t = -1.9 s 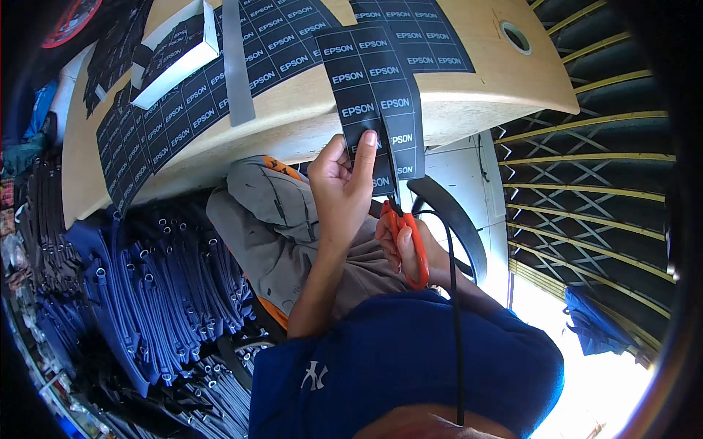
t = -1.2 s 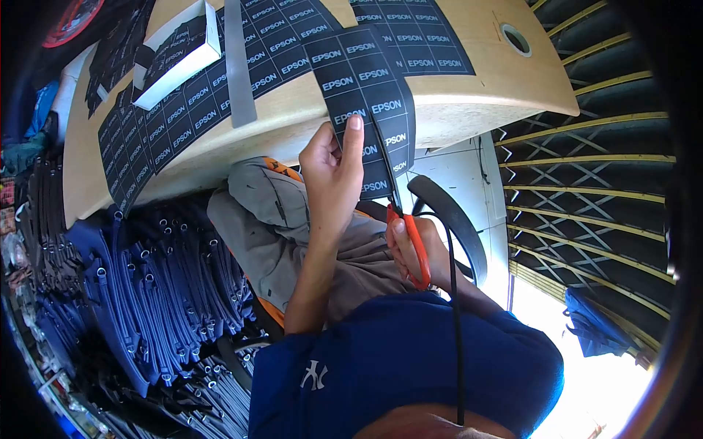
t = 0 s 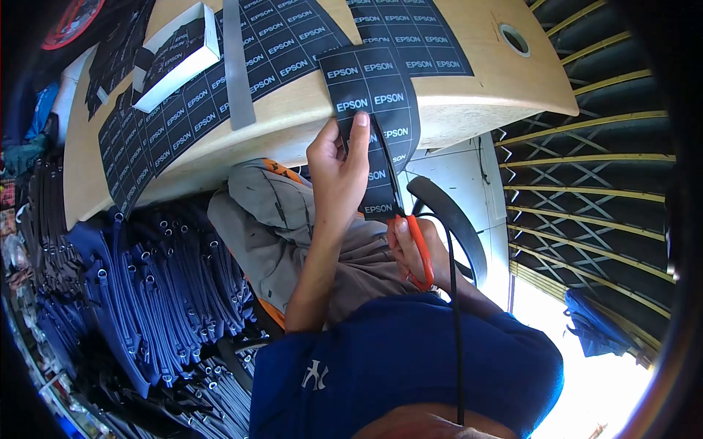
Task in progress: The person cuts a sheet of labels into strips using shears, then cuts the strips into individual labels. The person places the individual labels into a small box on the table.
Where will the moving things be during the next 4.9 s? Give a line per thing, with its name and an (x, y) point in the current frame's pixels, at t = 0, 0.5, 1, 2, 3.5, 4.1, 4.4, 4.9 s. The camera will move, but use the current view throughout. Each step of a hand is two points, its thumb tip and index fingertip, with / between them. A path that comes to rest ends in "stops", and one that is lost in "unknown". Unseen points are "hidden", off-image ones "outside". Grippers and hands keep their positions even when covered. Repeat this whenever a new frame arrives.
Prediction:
orange-handled shears: (401, 214) (404, 216) (402, 213) (402, 207) (400, 210) (404, 199) (403, 200) (398, 201)
black EPSON label strip: (369, 115) (374, 125) (368, 118) (379, 118) (378, 113) (387, 119) (382, 116) (369, 131)
left hand: (364, 118)/(371, 128) (372, 132)/(374, 148) (365, 116)/(371, 129) (371, 120)/(376, 129) (370, 111)/(373, 127) (385, 117)/(384, 134) (376, 104)/(373, 111) (367, 120)/(364, 119)
right hand: (403, 215)/(397, 249) (401, 235)/(388, 239) (396, 219)/(398, 251) (397, 219)/(400, 247) (390, 228)/(396, 242) (407, 211)/(397, 236) (404, 211)/(401, 240) (386, 239)/(390, 233)

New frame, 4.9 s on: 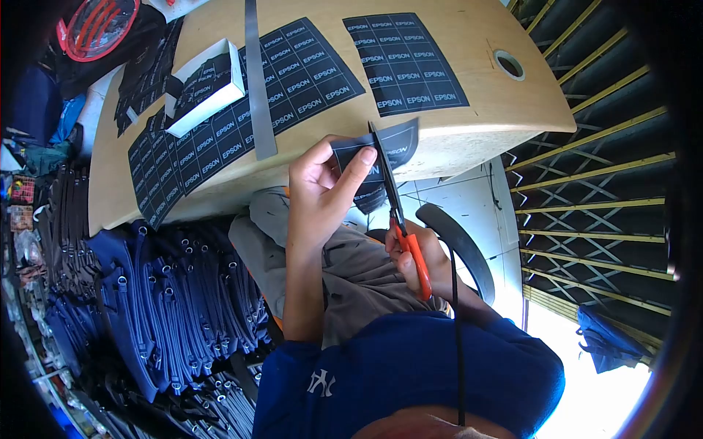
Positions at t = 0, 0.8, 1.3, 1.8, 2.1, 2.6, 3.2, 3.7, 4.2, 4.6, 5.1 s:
orange-handled shears: (400, 223) (395, 259) (415, 233) (436, 231) (435, 230) (440, 221) (429, 221) (425, 222) (416, 207) (404, 181) (345, 248)
black EPSON label strip: (371, 162) (353, 223) (369, 210) (369, 248) (370, 246) (332, 74) (336, 17) (337, 2) outside (374, 154) (324, 271)
left hand: (369, 153)/(367, 152) (353, 208)/(344, 210) (364, 189)/(365, 176) (383, 256)/(381, 246) (381, 253)/(377, 248) (326, 63)/(298, 56) (347, 34)/outside (330, 28)/(316, 20) (308, 14)/(301, 3) (343, 207)/(351, 188) (327, 308)/(296, 275)
right hand: (388, 256)/(394, 252) (409, 299)/(401, 295) (420, 261)/(411, 273) (428, 253)/(428, 265) (426, 251)/(428, 266) (423, 251)/(433, 249) (415, 246)/(433, 244) (413, 250)/(434, 249) (404, 237)/(417, 235) (384, 201)/(377, 200) (323, 280)/(322, 262)

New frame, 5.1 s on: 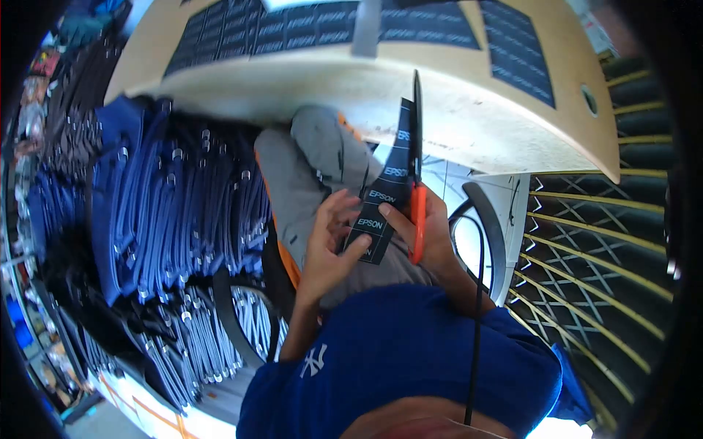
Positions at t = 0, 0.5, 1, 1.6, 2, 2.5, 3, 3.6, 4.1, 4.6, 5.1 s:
orange-handled shears: (417, 181) (354, 192) (371, 233) (358, 226) (355, 225) (356, 223) (357, 223) stops
black EPSON label strip: (384, 198) (278, 214) (282, 178) (286, 183) (290, 184) (293, 182) (295, 180) (294, 181) (302, 183) (304, 188) (295, 185)
left hand: (372, 240)/(347, 193) (302, 226)/(305, 227) (294, 197)/(295, 193) (302, 197)/(300, 195) (307, 198)/(305, 198) (313, 198)/(309, 197) (314, 199)/(310, 196) (294, 185)/(299, 184) (304, 185)/(308, 190) (301, 186)/(305, 196) (288, 176)/(294, 179)
right hand: (382, 207)/(385, 187) (341, 226)/(345, 207) (369, 257)/(370, 244) (352, 246)/(360, 246) (355, 238)/(359, 246) (354, 235)/(361, 246) (351, 228)/(366, 251) (356, 230)/(377, 254) (357, 237)/(369, 253) (351, 235)/(369, 254) (356, 246)/(374, 259)

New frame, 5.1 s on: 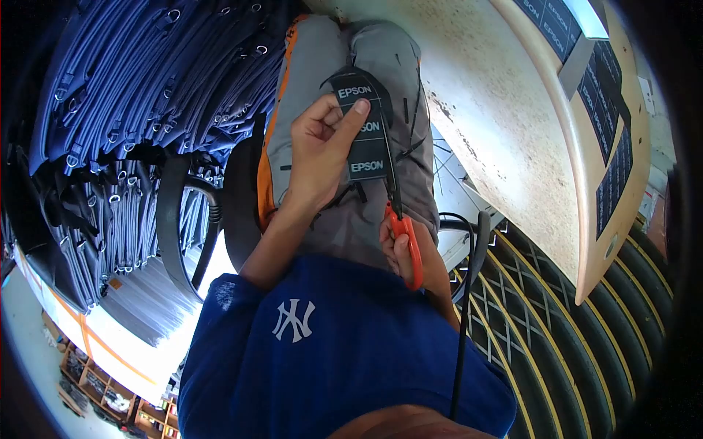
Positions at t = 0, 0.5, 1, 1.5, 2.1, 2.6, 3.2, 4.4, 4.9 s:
orange-handled shears: (397, 210) (403, 208) (403, 204) (402, 212) (405, 210) (408, 210) (410, 207) (414, 210) (416, 209)
black EPSON label strip: (364, 119) (379, 139) (383, 140) (371, 112) (385, 113) (384, 115) (405, 116) (399, 106) (410, 123)
left hand: (363, 100)/(366, 109) (381, 126)/(379, 126) (389, 137)/(386, 139) (372, 107)/(375, 112) (393, 131)/(394, 133) (389, 117)/(395, 118) (405, 125)/(406, 131) (407, 103)/(407, 105) (414, 119)/(404, 129)
right hand: (388, 233)/(387, 247) (410, 240)/(387, 234) (405, 222)/(391, 237) (390, 230)/(393, 242) (408, 234)/(388, 237) (409, 226)/(399, 240) (409, 247)/(389, 228) (396, 231)/(399, 236) (416, 257)/(391, 222)

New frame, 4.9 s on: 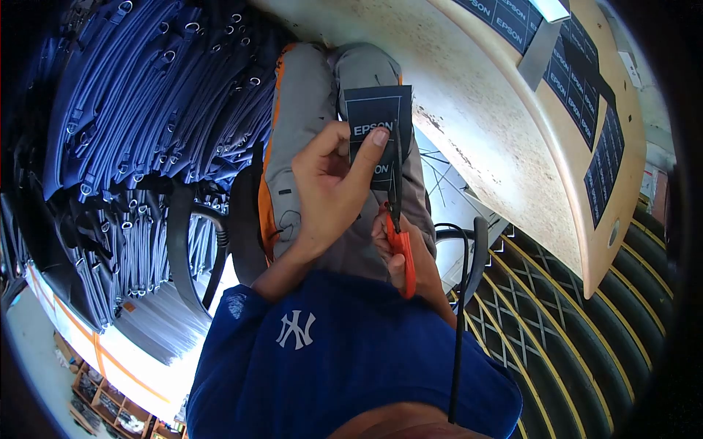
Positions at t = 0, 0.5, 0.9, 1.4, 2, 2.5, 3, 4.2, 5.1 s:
orange-handled shears: (397, 219) (397, 220) (397, 218) (394, 220) (396, 217) (441, 184) (443, 184) (409, 241) (407, 239)
black EPSON label strip: (377, 140) (379, 147) (370, 146) (371, 151) (375, 155) (363, 158) (369, 202) (354, 200) (350, 194)
left hand: (380, 136)/(372, 147) (386, 140)/(382, 148) (378, 135)/(376, 143) (376, 136)/(378, 142) (383, 141)/(382, 151) (374, 140)/(380, 140) (395, 194)/(392, 196) (380, 184)/(353, 193) (376, 183)/(348, 191)
right hand: (395, 263)/(379, 234) (393, 249)/(384, 241) (387, 241)/(387, 246) (391, 264)/(378, 239) (384, 235)/(381, 246) (440, 227)/(399, 209) (397, 194)/(405, 196) (410, 276)/(395, 257) (403, 264)/(406, 270)

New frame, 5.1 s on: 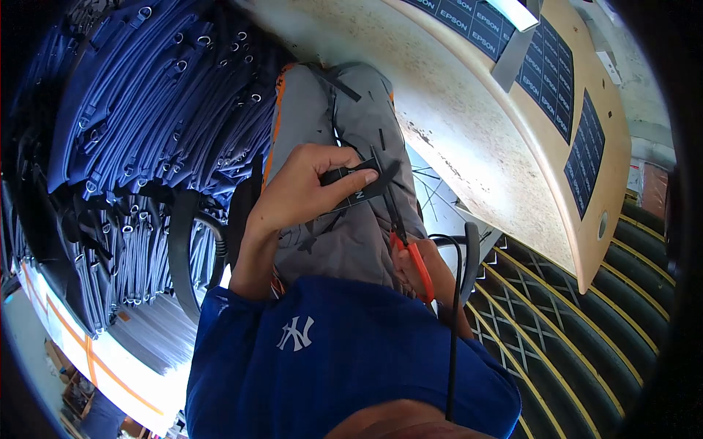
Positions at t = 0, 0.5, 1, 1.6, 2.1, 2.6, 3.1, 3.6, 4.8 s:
orange-handled shears: (402, 235) (408, 184) (424, 165) (420, 168) (407, 195) (440, 241) (436, 262) (438, 269) (425, 262)
black EPSON label strip: (349, 189) (373, 190) (379, 199) (377, 203) (374, 200) (371, 183) (381, 216) (390, 238) (491, 74)
left hand: (372, 178)/(347, 187) (374, 146)/(386, 157) (381, 219)/(385, 195) (380, 193)/(380, 149) (373, 205)/(382, 163) (360, 205)/(386, 145) (359, 237)/(403, 184) (364, 259)/(417, 218) (508, 60)/(535, 18)
right hand: (400, 254)/(402, 267) (374, 210)/(381, 201) (389, 175)/(393, 179) (390, 179)/(387, 179) (388, 213)/(393, 203) (425, 292)/(429, 237) (441, 319)/(427, 272) (445, 312)/(425, 279) (421, 284)/(426, 283)

